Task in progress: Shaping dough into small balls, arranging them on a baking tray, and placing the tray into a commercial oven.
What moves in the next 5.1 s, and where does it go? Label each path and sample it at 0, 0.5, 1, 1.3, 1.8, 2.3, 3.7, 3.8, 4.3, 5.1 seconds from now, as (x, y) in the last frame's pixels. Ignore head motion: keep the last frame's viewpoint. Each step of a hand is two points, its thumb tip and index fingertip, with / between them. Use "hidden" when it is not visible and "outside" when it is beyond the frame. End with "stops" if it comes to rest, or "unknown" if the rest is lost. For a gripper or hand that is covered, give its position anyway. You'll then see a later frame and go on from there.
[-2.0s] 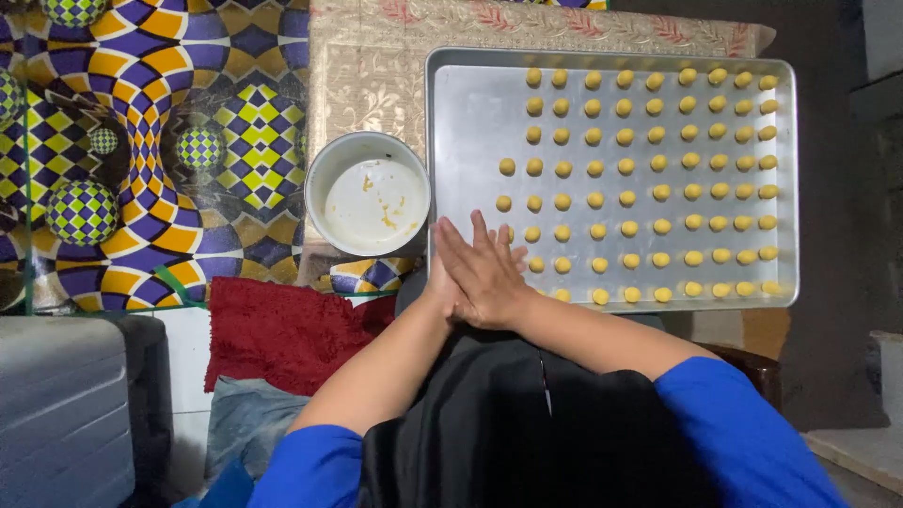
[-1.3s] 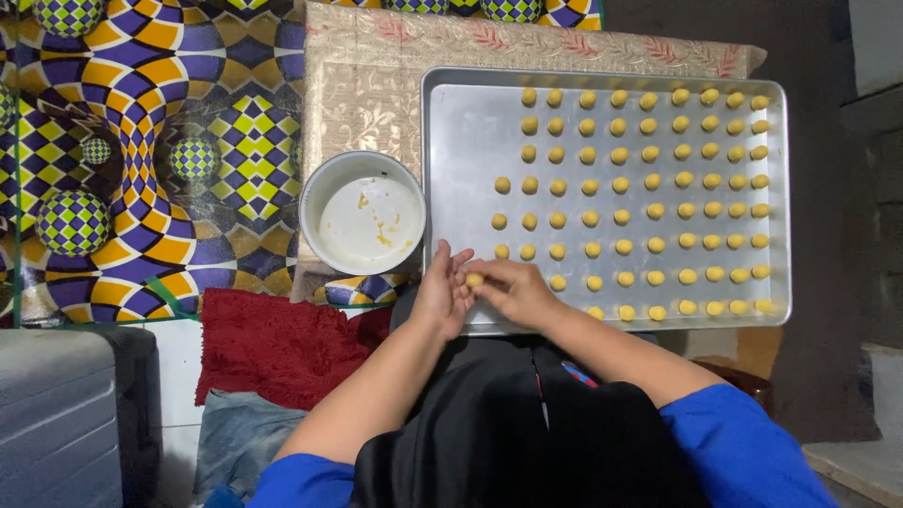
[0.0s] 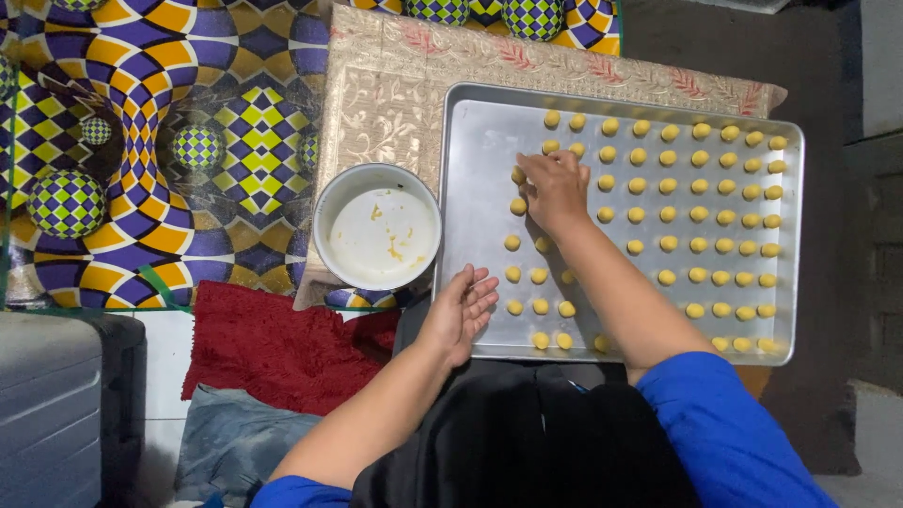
yellow dough ball: (519, 175) (465, 302) (455, 289) (449, 282) (453, 292) hidden (487, 317) (487, 318) stops
left hand: (468, 267)/(486, 272) (444, 256)/(482, 258) (463, 256)/(491, 256) (431, 243)/(457, 235) (410, 244)/(471, 236) (412, 259)/(487, 262) (428, 269)/(516, 273) (449, 269)/(511, 286) (437, 265)/(511, 277) (427, 261)/(512, 272)
right hand: (526, 187)/(519, 162) (459, 318)/(457, 295) (462, 313)/(455, 309) (489, 277)/(485, 272) (499, 276)/(499, 277) (436, 354)/(448, 280) (468, 317)/(486, 250) (467, 306)/(493, 235) (458, 303)/(478, 236) (469, 329)/(479, 255)

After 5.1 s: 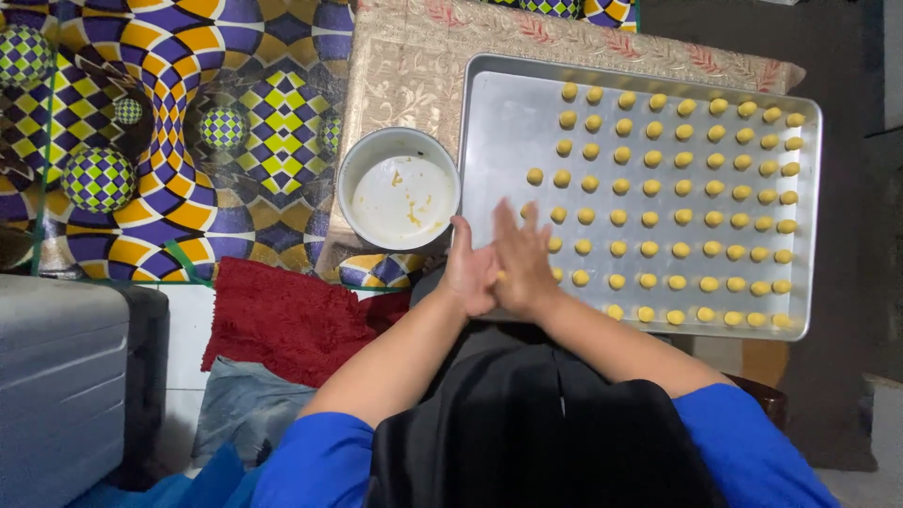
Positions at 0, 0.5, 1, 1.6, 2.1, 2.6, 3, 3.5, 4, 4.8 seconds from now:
yellow dough ball: (501, 275) (495, 273) (489, 271) (557, 188) (535, 141) stops
yellow dough ball: hidden hidden hidden hidden hidden (477, 273) (467, 276) (475, 288) (469, 282) (481, 318)
left hand: (448, 213)/(531, 227) (457, 216)/(535, 225) (453, 213)/(518, 226) (476, 218)/(500, 230) (480, 219)/(501, 229) (460, 205)/(473, 205) (443, 246)/(455, 240) (449, 261)/(459, 253) (450, 256)/(458, 249) (455, 263)/(489, 269)
right hand: (487, 279)/(498, 211) (502, 249)/(513, 197) (494, 289)/(489, 240) (533, 185)/(541, 170) (531, 149)/(539, 131) (539, 233)/(544, 216) (469, 280)/(467, 264) (477, 274)/(470, 264) (476, 283)/(477, 279) (489, 313)/(483, 291)

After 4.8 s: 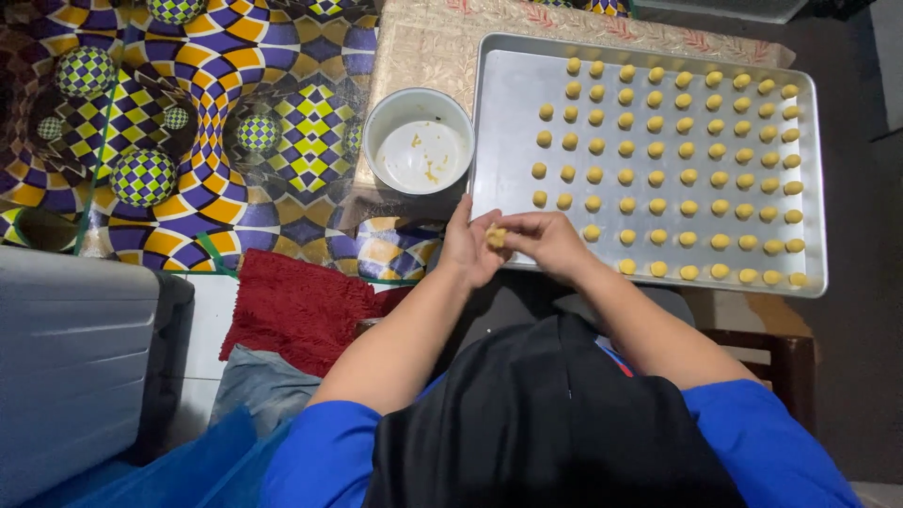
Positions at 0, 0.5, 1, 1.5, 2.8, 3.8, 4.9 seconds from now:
yellow dough ball: (495, 237) hidden hidden hidden (471, 226) hidden hidden
left hand: (470, 194)/(502, 209) (448, 193)/(508, 215) (557, 239)/(532, 209) (457, 187)/(522, 189) (435, 175)/(487, 167) (460, 190)/(537, 204) (450, 195)/(521, 206)
right hand: (503, 237)/(497, 218) (484, 231)/(471, 187) (462, 278)/(470, 202) (456, 289)/(461, 208) (523, 229)/(518, 231) (479, 233)/(498, 171) (470, 288)/(472, 216)

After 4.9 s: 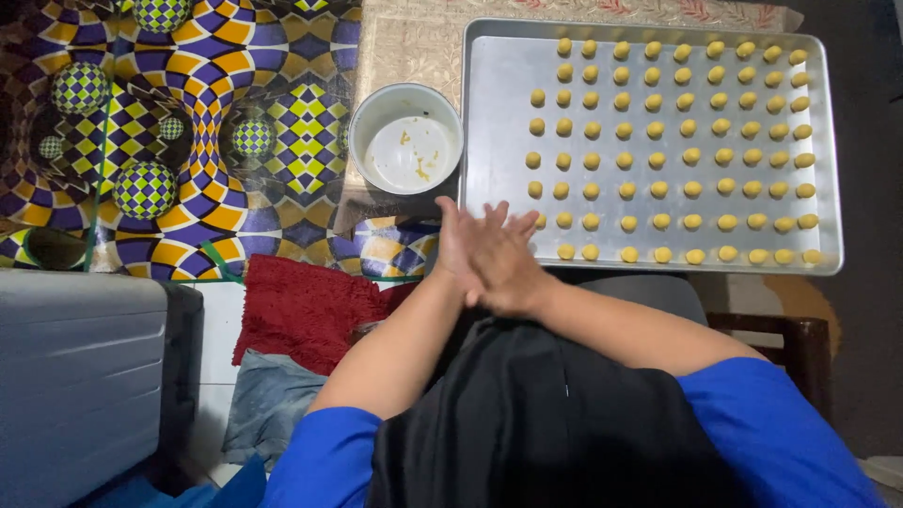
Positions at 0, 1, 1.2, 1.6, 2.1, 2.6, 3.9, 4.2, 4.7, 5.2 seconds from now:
yellow dough ball: hidden hidden hidden hidden hidden hidden (488, 206) (494, 207) (504, 209) (514, 212)
left hand: (439, 199)/(512, 206) (433, 194)/(518, 199) (464, 219)/(492, 220) (455, 200)/(539, 212) (459, 199)/(528, 203) (473, 227)/(527, 217) (460, 182)/(521, 177) (452, 169)/(525, 177) (451, 177)/(526, 178) (447, 164)/(531, 172)
right hand: (464, 293)/(462, 220) (461, 295)/(459, 219) (473, 238)/(503, 172) (484, 247)/(497, 178) (483, 246)/(499, 177) (488, 248)/(496, 184) (479, 216)/(481, 163) (488, 229)/(488, 171) (491, 215)/(493, 163) (504, 225)/(504, 163)

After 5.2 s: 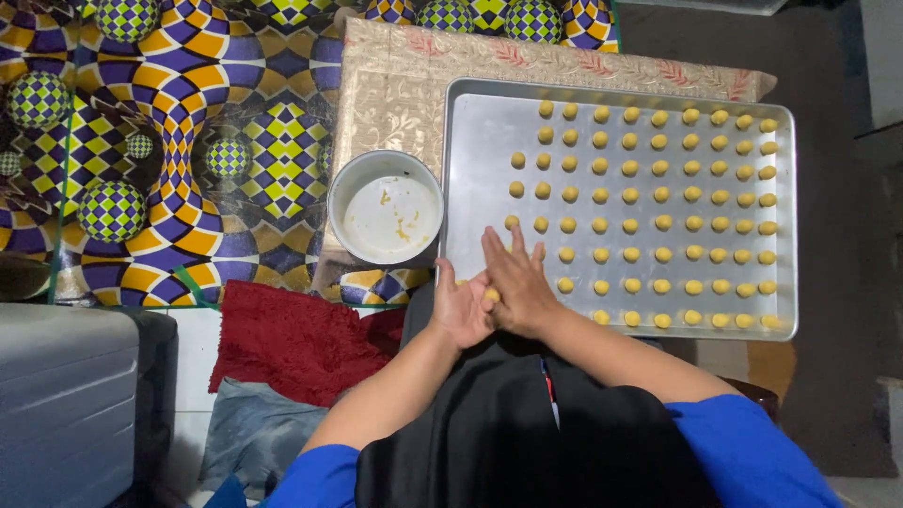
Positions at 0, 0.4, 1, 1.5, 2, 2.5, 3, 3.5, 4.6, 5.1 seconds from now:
yellow dough ball: (491, 296) (489, 300) (486, 306) (487, 299) hidden hidden hidden (516, 207) (514, 135) (514, 135)
left hand: (425, 249)/(507, 261) (433, 313)/(452, 259) (433, 255)/(502, 249) (429, 257)/(507, 256) (433, 255)/(503, 257) (436, 270)/(485, 252) (425, 260)/(488, 262) (454, 253)/(481, 261) (430, 249)/(438, 241) (439, 253)/(444, 246)
right hand: (481, 310)/(482, 240) (450, 325)/(448, 266) (465, 309)/(467, 249) (467, 304)/(472, 242) (460, 305)/(461, 244) (456, 294)/(465, 229) (472, 319)/(455, 291) (512, 214)/(513, 196) (469, 283)/(463, 264) (463, 287)/(466, 285)

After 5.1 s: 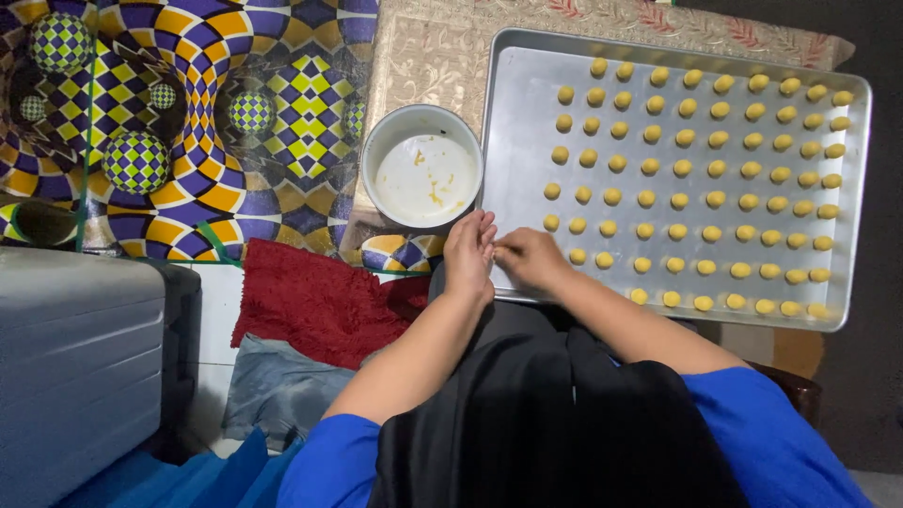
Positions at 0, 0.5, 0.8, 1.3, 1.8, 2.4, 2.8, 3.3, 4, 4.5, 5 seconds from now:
left hand: (477, 217)/(481, 210) (487, 215)/(522, 225) (467, 239)/(507, 221) (469, 281)/(484, 233) (460, 211)/(534, 213) (469, 215)/(544, 219) (463, 217)/(541, 215) (463, 218)/(537, 218) (462, 214)/(526, 210) (462, 214)/(534, 211) (466, 220)/(541, 223)
right hand: (496, 255)/(499, 253) (497, 262)/(497, 253) (481, 286)/(474, 218) (481, 287)/(486, 221) (478, 316)/(486, 230) (497, 251)/(524, 189) (498, 270)/(520, 194) (489, 250)/(524, 184) (477, 311)/(477, 235) (488, 287)/(492, 225) (495, 286)/(510, 211)

